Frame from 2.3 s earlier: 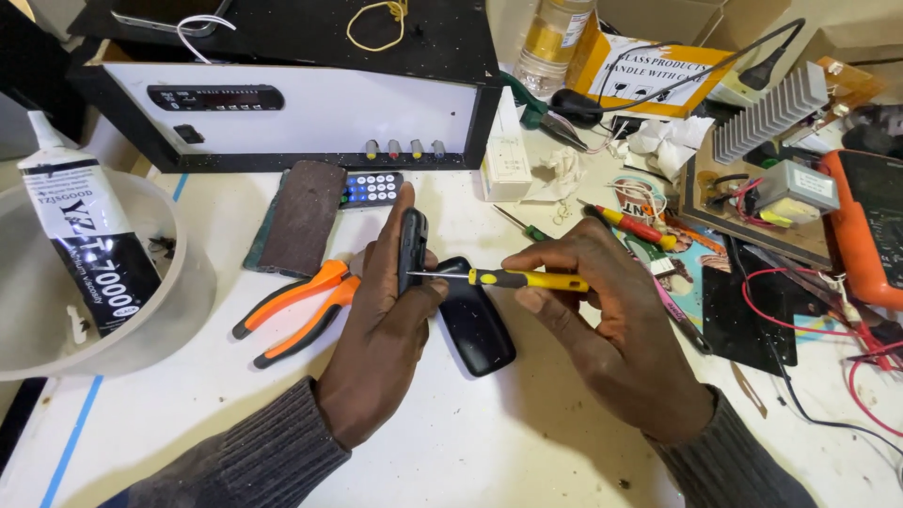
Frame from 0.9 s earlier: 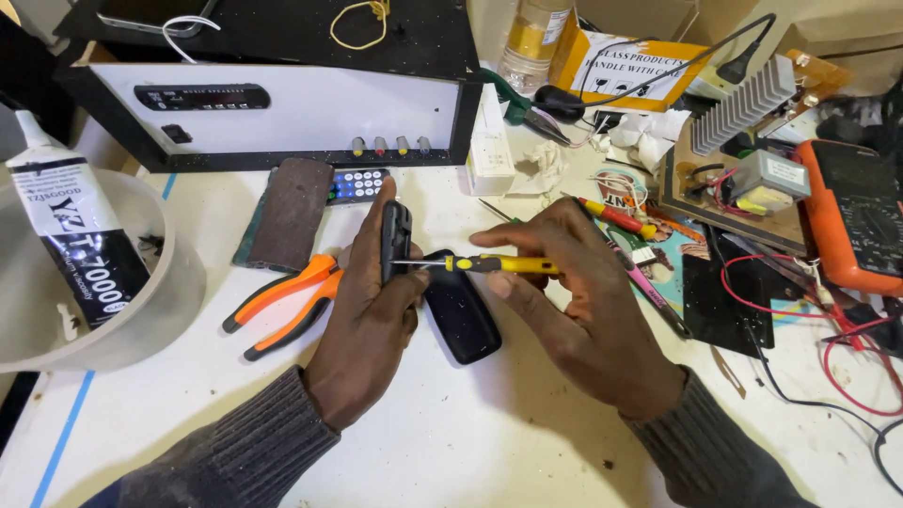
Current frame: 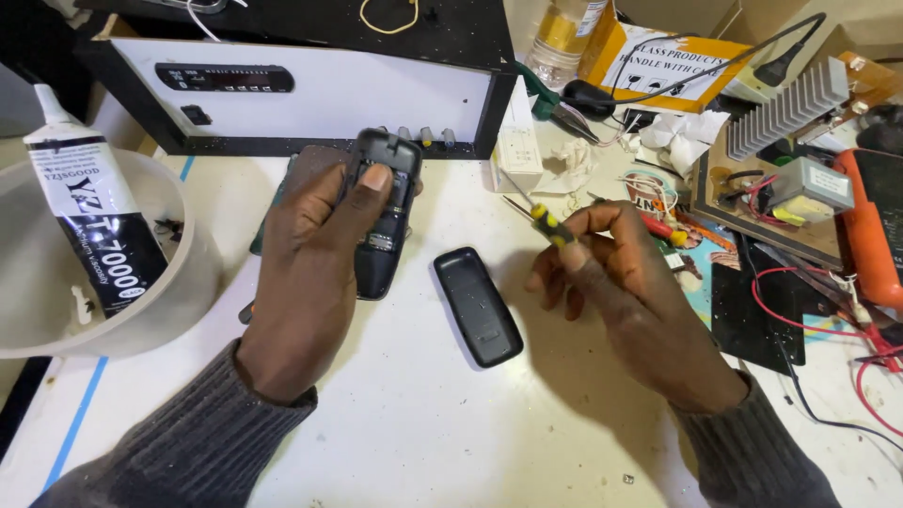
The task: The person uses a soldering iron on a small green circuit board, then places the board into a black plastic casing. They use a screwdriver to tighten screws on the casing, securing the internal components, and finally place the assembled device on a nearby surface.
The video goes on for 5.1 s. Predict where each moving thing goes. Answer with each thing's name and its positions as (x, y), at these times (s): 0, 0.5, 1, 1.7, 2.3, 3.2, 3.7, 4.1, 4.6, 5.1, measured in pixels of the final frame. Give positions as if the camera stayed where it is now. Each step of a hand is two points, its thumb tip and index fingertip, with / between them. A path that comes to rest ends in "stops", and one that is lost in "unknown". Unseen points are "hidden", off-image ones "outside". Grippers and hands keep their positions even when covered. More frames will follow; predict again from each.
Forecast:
black mobile phone body: (381, 212) (351, 171) (425, 235) (487, 318) (488, 323) (501, 340) (504, 335) (464, 229) (438, 200) (443, 206)
yellow and black screwdriver: (553, 230) (488, 300) (545, 246) (540, 251) (529, 265) (532, 270) (539, 264) (596, 220) (508, 270) (503, 268)
left hand: (382, 169)/(381, 220) (356, 155)/(312, 143) (439, 254)/(407, 216) (502, 306)/(486, 281) (510, 312)/(490, 293) (507, 314)/(484, 291) (509, 311)/(510, 281) (447, 244)/(456, 212) (426, 228)/(435, 175) (431, 235)/(439, 181)
right hand: (569, 248)/(569, 243) (488, 310)/(482, 296) (519, 262)/(526, 263) (523, 268)/(528, 264) (518, 282)/(527, 277) (511, 287)/(517, 278) (525, 282)/(515, 262) (581, 238)/(618, 200) (523, 283)/(536, 259) (519, 283)/(526, 258)

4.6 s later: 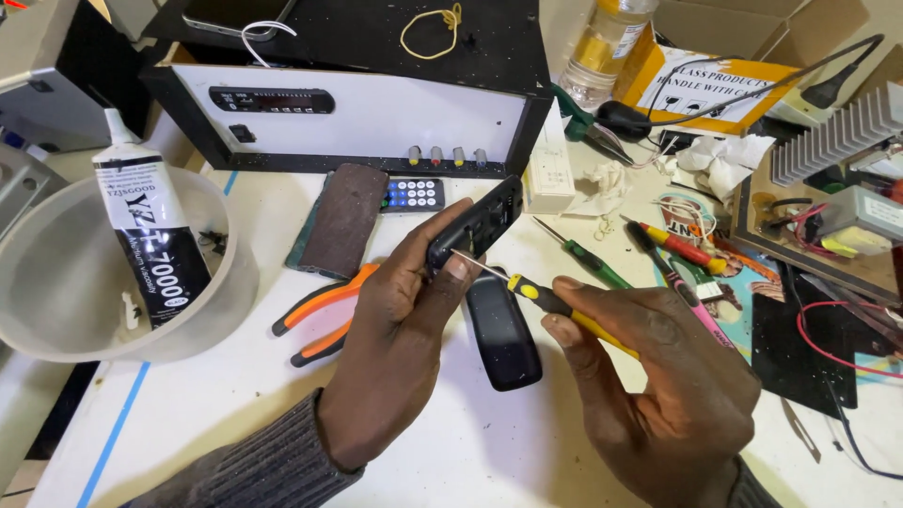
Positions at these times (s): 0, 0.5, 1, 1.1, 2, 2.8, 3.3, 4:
black mobile phone body: (476, 226) (480, 231) (453, 213) (454, 216) (450, 219) (458, 221) stops
yellow and black screwdriver: (545, 299) (540, 298) (532, 287) (531, 285) (524, 283) (535, 289) stops
left hand: (464, 254)/(472, 200) (468, 260)/(476, 205) (450, 253)/(440, 185) (450, 254)/(438, 187) (446, 257)/(433, 194) (453, 262)/(444, 197) (460, 267)/(446, 198) (457, 265)/(438, 194)
right hand: (559, 313)/(574, 290) (557, 313)/(564, 288) (559, 310)/(552, 272) (561, 301)/(558, 270) (551, 309)/(540, 269) (548, 310)/(535, 256) (557, 302)/(542, 282) (555, 315)/(548, 282)

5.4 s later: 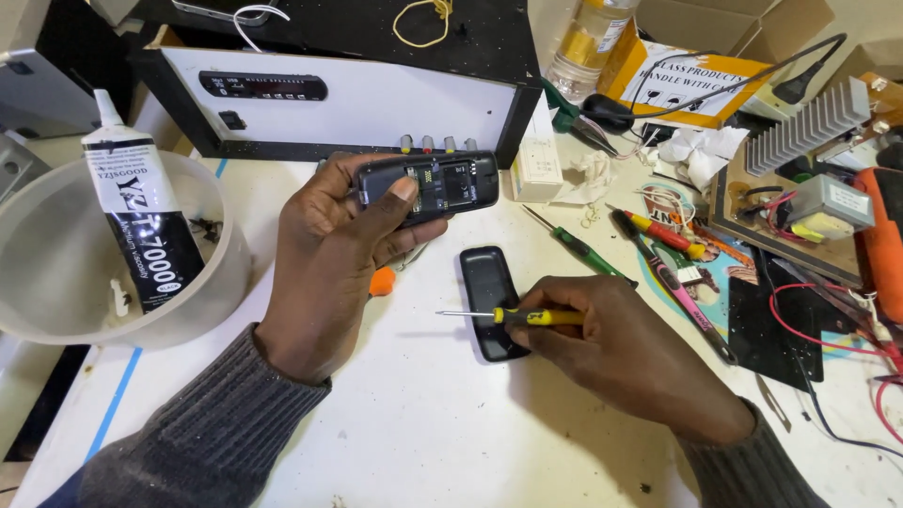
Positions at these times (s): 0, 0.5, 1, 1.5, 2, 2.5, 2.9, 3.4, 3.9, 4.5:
black mobile phone body: (429, 186) (433, 194) (441, 194) (480, 229) (503, 263) (493, 280) (494, 281) (492, 285) (489, 285) (481, 289)
black phone back cover: (492, 302) (500, 301) (503, 296) (507, 345) stops
yellow and black screwdriver: (522, 316) (508, 313) (485, 323) (592, 241) (616, 225) (595, 241) (591, 243) (582, 245) (581, 247) (571, 255)
left hand: (409, 182)/(407, 170) (416, 188)/(409, 174) (404, 189)/(423, 172) (459, 224)/(463, 213) (512, 299)/(498, 260) (516, 297)/(498, 244) (518, 301)/(503, 258) (518, 305)/(503, 259) (517, 304)/(499, 269) (517, 298)/(476, 292)
right hand: (510, 337)/(510, 343) (502, 340)/(503, 341) (499, 350)/(501, 335) (558, 275)/(578, 273) (558, 260)/(564, 250) (541, 279)/(544, 270) (534, 282)/(539, 271) (529, 290)/(537, 277) (526, 289)/(532, 275) (517, 288)/(530, 282)

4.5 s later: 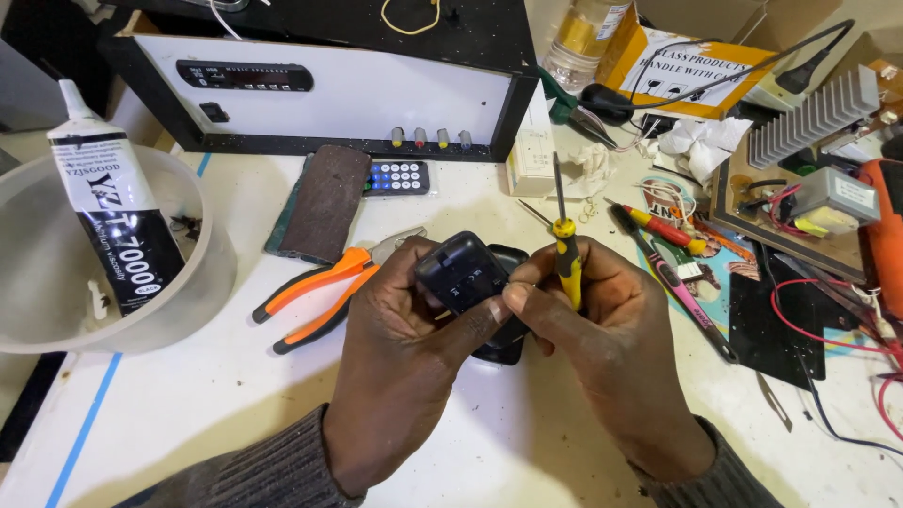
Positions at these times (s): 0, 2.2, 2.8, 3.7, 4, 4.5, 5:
black mobile phone body: (473, 289) (441, 238) (455, 256) stops
yellow and black screwdriver: (567, 254) hidden (531, 323) (536, 324) (544, 323) stops
left hand: (511, 300)/(467, 293) (457, 249)/(463, 219) (460, 263)/(488, 223) (466, 273)/(490, 220) (469, 275)/(479, 209) (462, 274)/(469, 205) (462, 280)/(464, 203)
right hand: (511, 289)/(524, 281) outside (545, 337)/(565, 311) (548, 330)/(565, 306) (564, 328)/(565, 324) (570, 340)/(565, 329) (570, 356)/(572, 314)

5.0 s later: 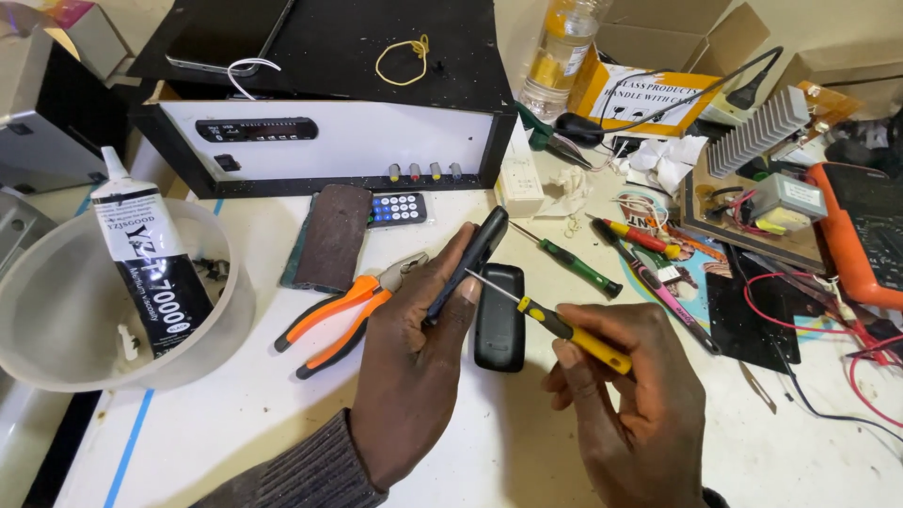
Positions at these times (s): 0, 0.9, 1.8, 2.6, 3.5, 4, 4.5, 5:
black mobile phone body: (467, 264) (468, 270) (468, 273) (507, 280) (517, 293) (509, 285) (451, 258) (470, 266)
black phone back cover: (499, 317) (499, 317) (499, 317) (499, 317) hidden hidden (508, 325) (552, 289)
yellow and black screwdriver: (550, 320) (537, 319) (624, 338) (624, 338) (624, 338) (624, 338) (624, 338) hidden
green and white phone battery: (660, 265) (660, 265) (660, 265) (675, 223) (524, 295) (513, 293) (449, 267) (470, 277)
left hand: (473, 285)/(467, 221) (472, 290)/(469, 231) (453, 268)/(470, 253) (484, 280)/(518, 259) (503, 289)/(534, 267) (496, 284)/(520, 260) (426, 234)/(455, 238) (451, 245)/(487, 239)
right hand: (571, 346)/(569, 310) (570, 342)/(551, 329) (674, 308)/(672, 298) (683, 235)/(701, 204) (538, 295)/(552, 268) (518, 308)/(521, 302) (516, 320)/(526, 291) (585, 285)/(563, 276)

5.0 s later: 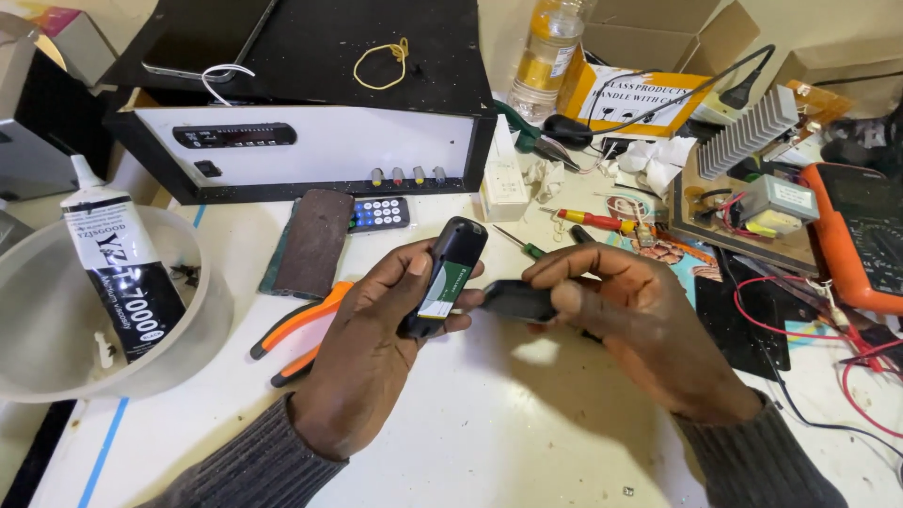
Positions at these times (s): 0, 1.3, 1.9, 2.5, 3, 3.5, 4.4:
black mobile phone body: (443, 278) (502, 323) (518, 336) (464, 239) (381, 38) stops
black phone back cover: (522, 302) (507, 320) (522, 333) (468, 235) (383, 32) stops
small white box: (504, 175) (504, 175) (504, 175) (504, 175) (504, 175) (508, 175) (626, 24)
left hand: (423, 257)/(462, 250) (518, 354)/(520, 305) (524, 378)/(519, 357) (452, 262)/(462, 245) (388, 50)/(401, 52) (448, 170)/(428, 155) (490, 200)/(479, 183)
right hand: (559, 297)/(539, 287) (524, 329)/(536, 281) (535, 309)/(527, 291) (558, 268)/(549, 251) (550, 271)/(539, 273) (503, 220)/(526, 164) (670, 73)/(639, 50)

